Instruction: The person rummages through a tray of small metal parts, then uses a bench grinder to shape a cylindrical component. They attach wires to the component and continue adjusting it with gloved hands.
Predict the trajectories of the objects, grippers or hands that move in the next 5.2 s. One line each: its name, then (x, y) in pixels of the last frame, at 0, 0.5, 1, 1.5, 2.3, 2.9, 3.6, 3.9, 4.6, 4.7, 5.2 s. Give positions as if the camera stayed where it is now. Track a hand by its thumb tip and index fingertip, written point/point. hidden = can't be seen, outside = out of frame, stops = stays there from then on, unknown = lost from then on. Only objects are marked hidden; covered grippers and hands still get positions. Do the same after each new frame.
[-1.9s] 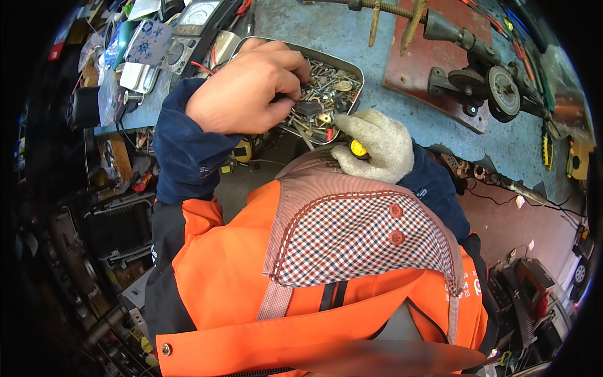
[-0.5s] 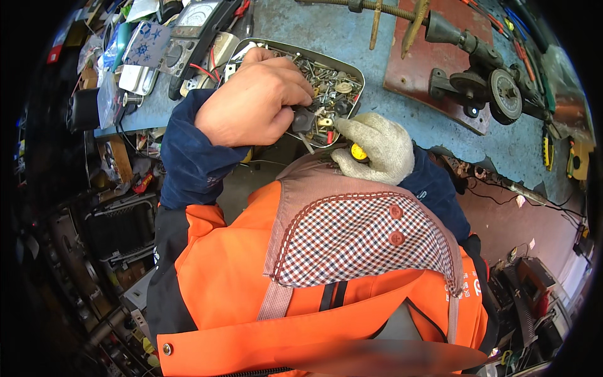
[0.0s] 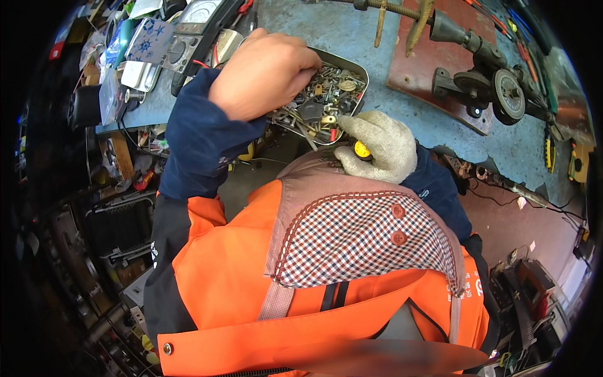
yellow and black screwdriver: (363, 149) (361, 149) (360, 149) (360, 149) (362, 149) (361, 150) (360, 151) (361, 154) (365, 156) (364, 156) (376, 166)
left hand: (306, 73)/(311, 68) (308, 73)/(316, 65) (312, 74)/(317, 66) (304, 70)/(305, 60) (299, 72)/(310, 70) (279, 63)/(294, 53) (318, 89)/(349, 86) (291, 85)/(317, 75) (312, 131)/(349, 87) (304, 128)/(333, 83) (314, 133)/(357, 97)
right hand: (339, 160)/(337, 121) (338, 159)/(335, 121) (338, 159)/(335, 121) (338, 158)/(336, 120) (340, 159)/(336, 120) (339, 161)/(336, 121) (339, 161)/(335, 123) (339, 163)/(334, 124) (342, 158)/(341, 124) (341, 159)/(341, 126) (349, 168)/(351, 134)

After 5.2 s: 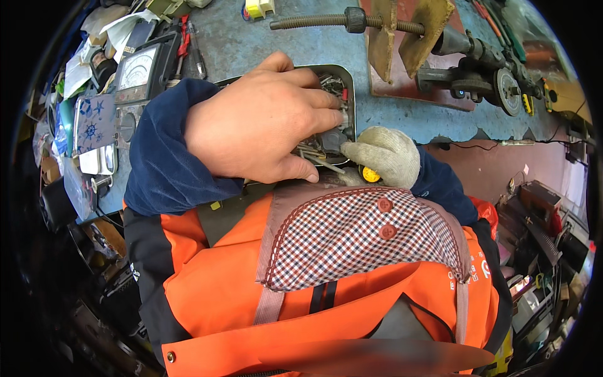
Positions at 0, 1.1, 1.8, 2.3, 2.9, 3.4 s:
yellow and black screwdriver: (371, 173) (369, 173) (365, 166) (375, 150) (384, 145) (522, 150)
left hand: (303, 168)/(335, 114) (305, 130)/(299, 109) (314, 95)/(317, 89) (321, 89)/(320, 81) (326, 133)/(331, 118) (388, 153)/(396, 140)
right hand: (345, 183)/(337, 150) (349, 179)/(331, 149) (339, 180)/(333, 145) (353, 162)/(352, 133) (365, 155)/(363, 132) (576, 186)/(580, 168)

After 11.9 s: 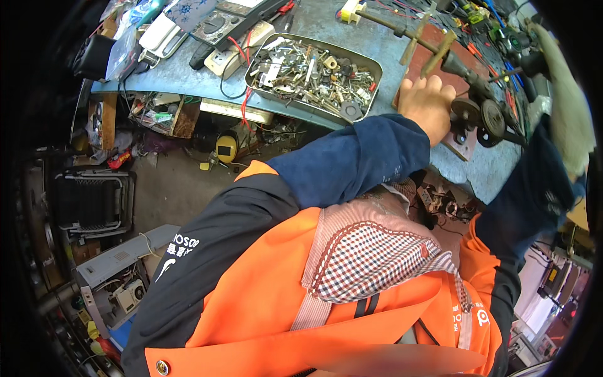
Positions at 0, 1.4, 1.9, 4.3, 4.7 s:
left hand: (441, 106)/(443, 99) (427, 120)/(431, 99) (426, 119)/(428, 99) (424, 117)/(429, 94) (425, 116)/(430, 93)

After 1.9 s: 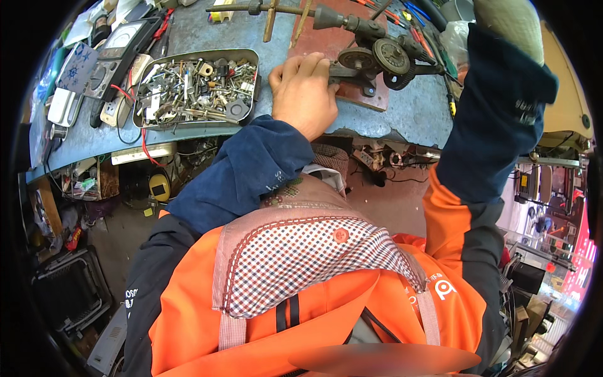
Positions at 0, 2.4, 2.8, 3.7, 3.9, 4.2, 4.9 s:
yellow and black screwdriver: (382, 9) hidden hidden hidden (569, 148) (476, 158) (405, 110)
left hand: (334, 88)/(331, 67) (332, 87)/(331, 62) (332, 85)/(332, 60) (344, 90)/(340, 60) (342, 92)/(343, 59) (339, 94)/(339, 62) (145, 116)/(126, 111)

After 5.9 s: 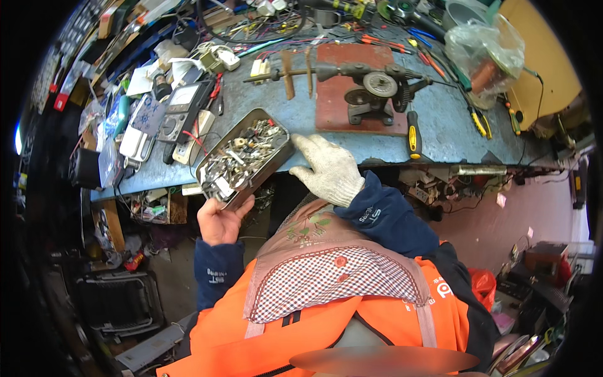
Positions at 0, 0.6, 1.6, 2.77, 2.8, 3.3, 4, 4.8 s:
metal tin of screws and small parts: (245, 158) (172, 64) (353, 54) (357, 47) stops
wooden spool end plate: (287, 74) (287, 74) (287, 74) (287, 74) (287, 74) (281, 78) (278, 76) (273, 75)
left hand: (220, 203)/(231, 182) (127, 107)/(142, 87) (313, 33)/(305, 52) (272, 102)/(278, 97) (272, 95)/(280, 91) (272, 73)/(283, 77) (264, 73)/(273, 81) (254, 71)/(264, 78)
right hand: (296, 172)/(297, 140) (459, 124)/(463, 117) (444, 126)/(448, 120) (425, 123)/(424, 116) (421, 123)/(421, 116) (446, 83)/(439, 79) (434, 123)/(427, 120) (412, 104)/(413, 102)

